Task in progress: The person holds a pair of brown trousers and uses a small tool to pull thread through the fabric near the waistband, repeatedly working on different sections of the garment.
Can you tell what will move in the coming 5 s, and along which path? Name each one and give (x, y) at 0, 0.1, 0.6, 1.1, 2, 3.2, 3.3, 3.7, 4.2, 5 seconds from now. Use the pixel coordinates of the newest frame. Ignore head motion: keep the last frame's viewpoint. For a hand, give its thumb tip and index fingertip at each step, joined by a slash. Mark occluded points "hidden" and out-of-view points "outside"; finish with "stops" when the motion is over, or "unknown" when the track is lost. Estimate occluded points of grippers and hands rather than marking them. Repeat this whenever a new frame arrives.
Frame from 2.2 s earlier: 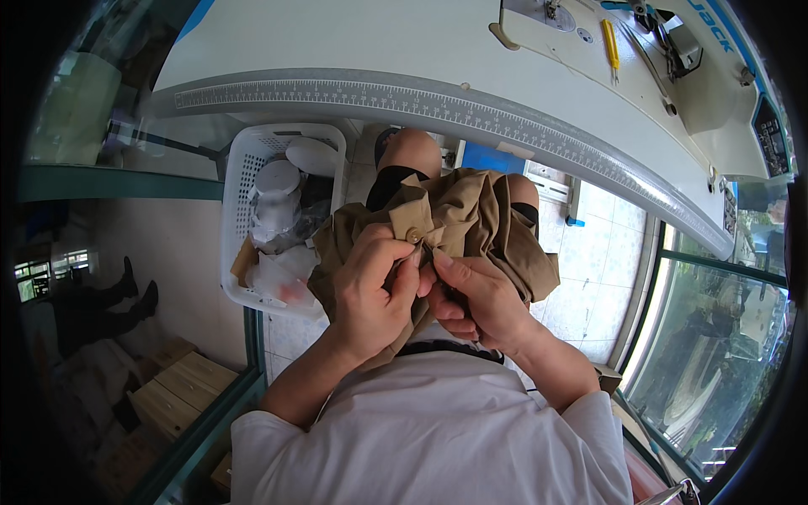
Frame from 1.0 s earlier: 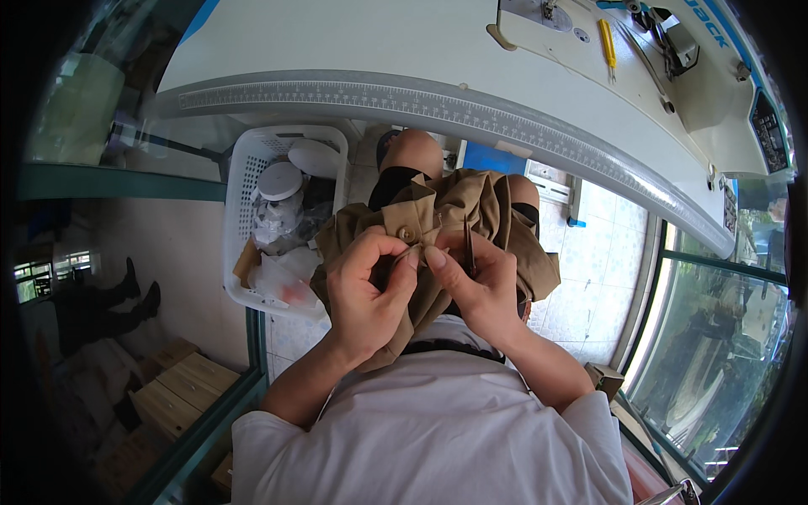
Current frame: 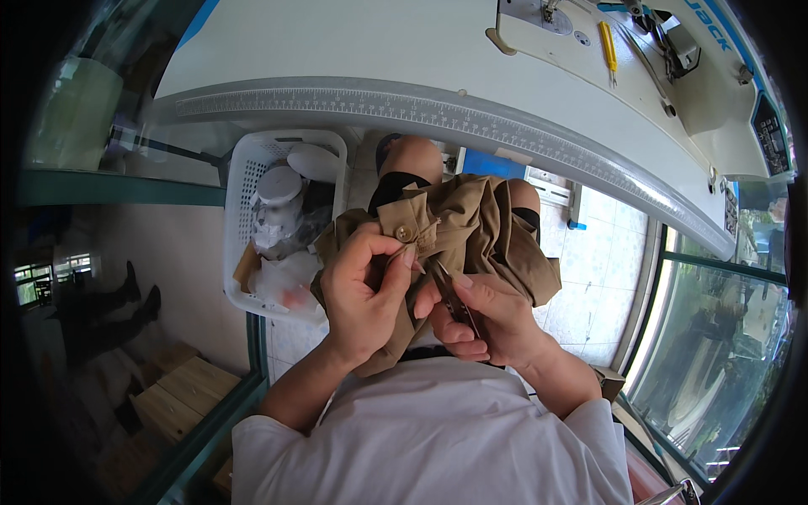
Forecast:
brown trousers: (447, 237) (448, 235) (448, 235) (446, 235) (436, 241) (427, 243) (430, 241) (431, 239) (436, 239) (438, 242)
dark metal thread snips: (452, 295) (448, 288) (443, 283) (443, 285) (472, 251) (443, 292) (443, 289) (434, 282) (434, 279) (440, 294)
left hand: (405, 254)/(403, 253) (410, 254)/(408, 253) (404, 257)/(405, 250) (411, 259)/(410, 252) (390, 251)/(382, 245) (383, 235)/(394, 231) (384, 234)/(396, 230) (386, 233)/(398, 228) (394, 236)/(402, 230) (397, 236)/(411, 237)
right hand: (464, 263)/(420, 313) (459, 259)/(422, 309) (449, 254)/(422, 303) (447, 253)/(423, 299) (438, 257)/(439, 271) (455, 253)/(420, 313) (451, 252)/(421, 312) (436, 246)/(417, 303) (436, 245)/(418, 299) (432, 252)/(412, 302)

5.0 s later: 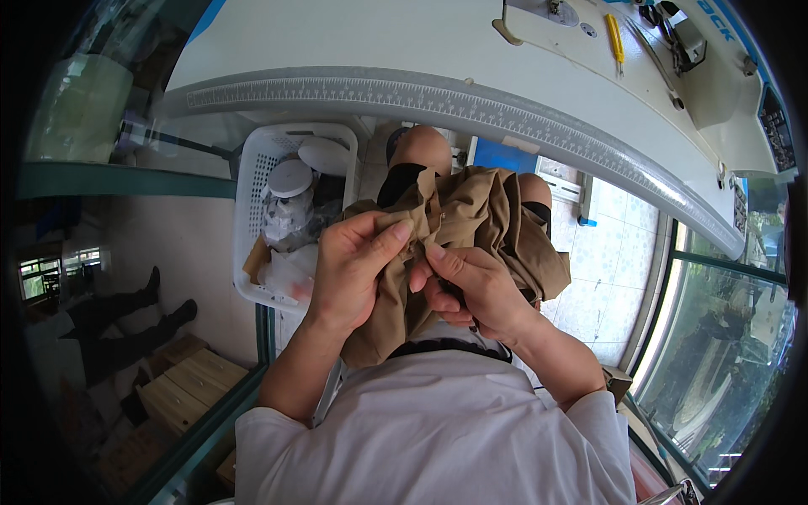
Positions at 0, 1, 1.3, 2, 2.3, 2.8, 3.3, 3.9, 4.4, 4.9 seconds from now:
brown trousers: (444, 230) (436, 237) (431, 241) (463, 223) (439, 229) (440, 241) (404, 267) (458, 247) (447, 251) (453, 248)
dark metal thread snips: (446, 282) (473, 233) (474, 229) (491, 248) (466, 237) (479, 243) (482, 245) (480, 230) (493, 227) (485, 233)
left hand: (403, 223)/(417, 224) (402, 217)/(415, 214) (407, 211)/(408, 189) (441, 253)/(438, 235) (423, 253)/(424, 239) (408, 241)/(400, 220) (74, 205)/(52, 227) (422, 229)/(418, 218) (420, 224)/(411, 221) (424, 228)/(418, 221)
right hand: (439, 239)/(418, 289) (440, 236)/(431, 245) (445, 232)/(438, 245) (453, 239)/(455, 246) (438, 239)/(446, 243) (449, 243)/(451, 247) (455, 242)/(456, 250) (446, 229)/(452, 230) (455, 228)/(449, 232) (475, 253)/(490, 200)

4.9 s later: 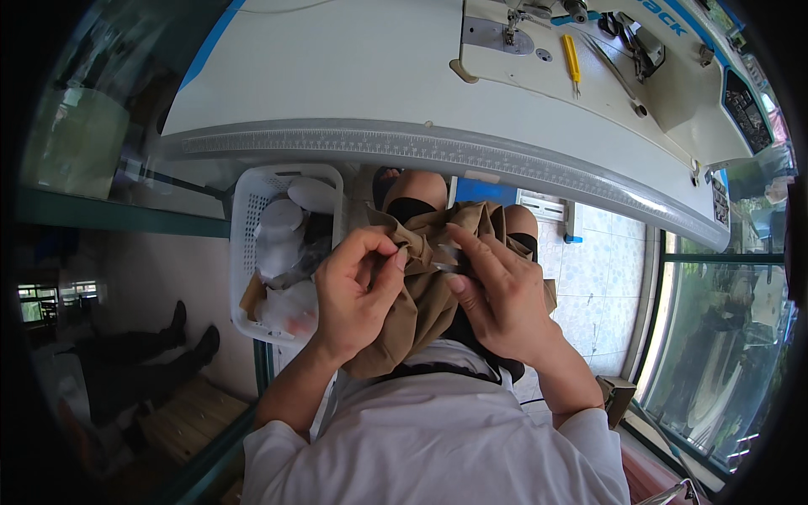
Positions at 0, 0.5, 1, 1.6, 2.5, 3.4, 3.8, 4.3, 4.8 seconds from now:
brown trousers: (427, 275) (422, 283) (422, 284) (420, 291) (434, 272) (425, 284) (436, 278) (447, 275) (445, 274)
dark metal thread snips: (454, 260) (427, 257) (434, 254) (456, 274) (654, 249) (491, 285) (509, 275) (584, 251) (551, 257)
left hand: (400, 259)/(394, 253) (401, 263)/(394, 256) (401, 268)/(394, 256) (400, 254)/(400, 231) (360, 249)/(369, 226) (413, 252)/(426, 228) (425, 250)/(437, 233) (429, 253)/(443, 239) (421, 252)/(437, 241)
right hand: (447, 278)/(457, 229) (433, 272)/(437, 228) (441, 268)/(447, 234) (419, 283)/(431, 267) (638, 233)/(633, 238) (445, 285)/(445, 274) (465, 278)/(475, 272) (553, 240)/(540, 264) (519, 253)/(517, 266)

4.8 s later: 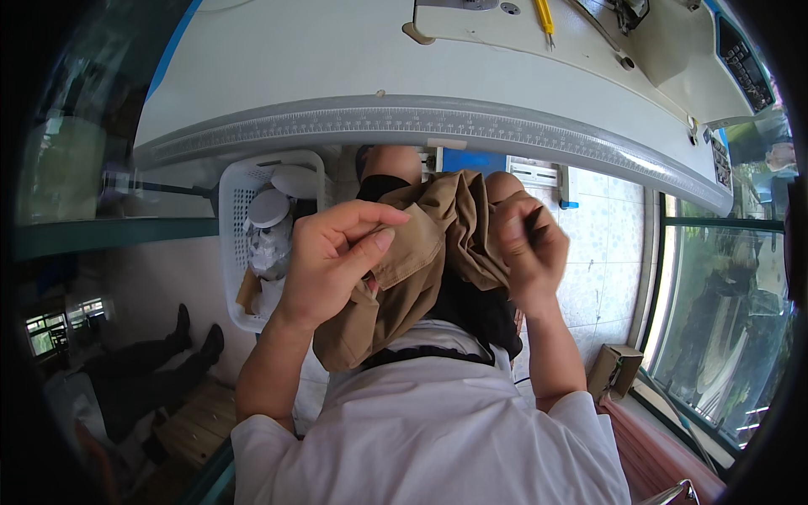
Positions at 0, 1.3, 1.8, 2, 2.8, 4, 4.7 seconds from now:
brown trousers: (414, 255) (423, 252) (426, 251) (429, 251) (430, 250) (464, 244) (454, 253)
dark metal thread snips: (534, 227) (511, 232) (484, 234) (502, 225) (483, 220) (584, 240) (538, 244)
left hand: (386, 234)/(403, 220) (380, 249)/(398, 229) (374, 251)/(391, 230) (372, 252)/(389, 232) (377, 261)/(392, 231) (483, 213)/(459, 245) (481, 220)/(456, 249)
right hand: (497, 226)/(496, 240) (481, 224)/(477, 225) (454, 231)/(455, 233) (482, 218)/(473, 231) (468, 213)/(448, 222) (555, 220)/(548, 228) (505, 228)/(514, 227)

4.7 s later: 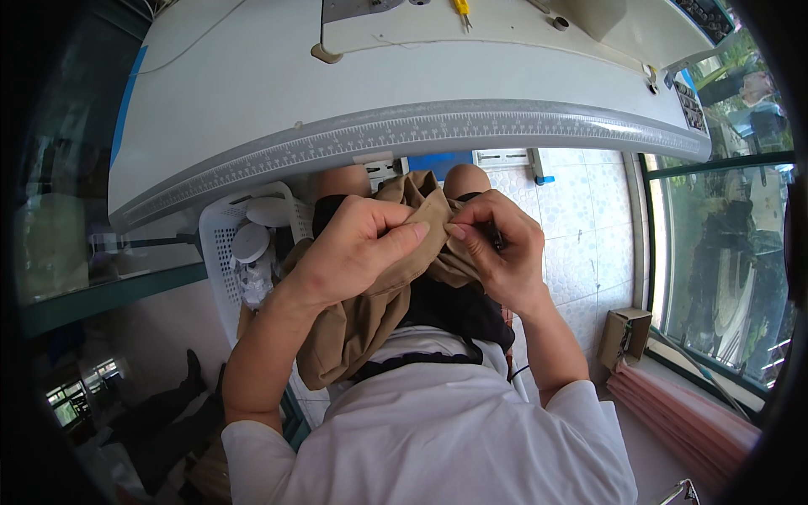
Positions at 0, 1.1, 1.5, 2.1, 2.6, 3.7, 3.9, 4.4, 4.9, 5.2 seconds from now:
brown trousers: (404, 263) (400, 258) (396, 262) (385, 274) stops
dark metal thread snips: (492, 236) (491, 219) (510, 208) (468, 256) (467, 260) (467, 215) (454, 259) (447, 262) (415, 276) (489, 236)
left hand: (423, 226)/(403, 259) (427, 225)/(413, 250) (402, 257)/(403, 272) (405, 247)/(380, 277) (405, 242)/(383, 271) (379, 264)/(370, 284) (377, 255)/(373, 279) (380, 252)/(377, 277) (383, 250)/(386, 274) (379, 252)/(376, 280)
right hand: (455, 227)/(463, 224) (449, 219)/(448, 220) (486, 196)/(474, 204) (432, 250)/(441, 245) (426, 260)/(437, 244) (431, 212)/(440, 230) (417, 250)/(425, 247) (428, 255)/(434, 242) (395, 268)/(395, 261) (447, 231)/(450, 230)

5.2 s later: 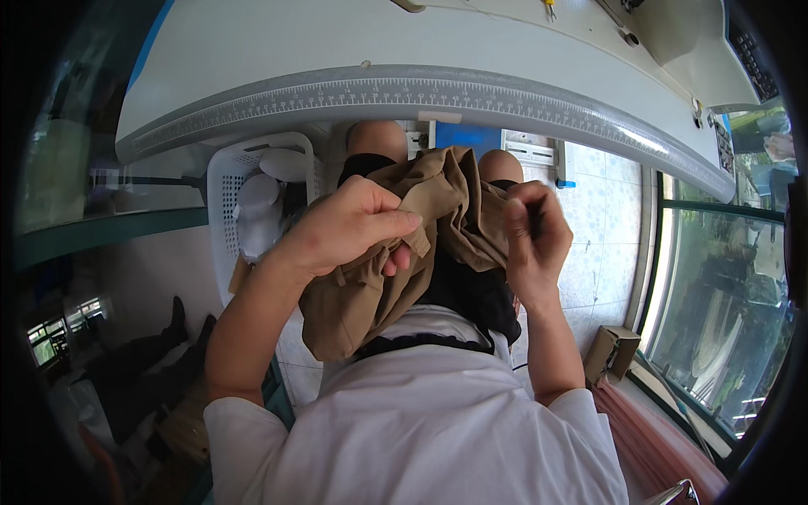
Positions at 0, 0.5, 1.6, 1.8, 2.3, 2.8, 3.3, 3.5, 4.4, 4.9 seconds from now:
brown trousers: (414, 246) (410, 243) (416, 242) (410, 242) (402, 251) (403, 229) (403, 218) (405, 210) (399, 217) (397, 219)
dark metal thread snips: (533, 225) (440, 258) (478, 251) (454, 261) (470, 215) (427, 296) (441, 273) (418, 260) (432, 256) (434, 249)
left hand: (419, 220)/(410, 249) (420, 216)/(417, 243) (422, 218)/(410, 246) (422, 215)/(411, 245) (396, 247)/(388, 240) (348, 251)/(355, 203) (363, 252)/(360, 206) (369, 256)/(368, 216) (359, 251)/(346, 225) (372, 255)/(359, 228)
right hand: (491, 211)/(495, 211) (444, 245)/(438, 235) (441, 251)/(450, 238) (433, 262)/(442, 252) (433, 220)/(436, 206) (428, 306)/(385, 279) (411, 267)/(411, 255) (397, 246)/(399, 237) (397, 254)/(400, 247) (402, 243)/(402, 230)

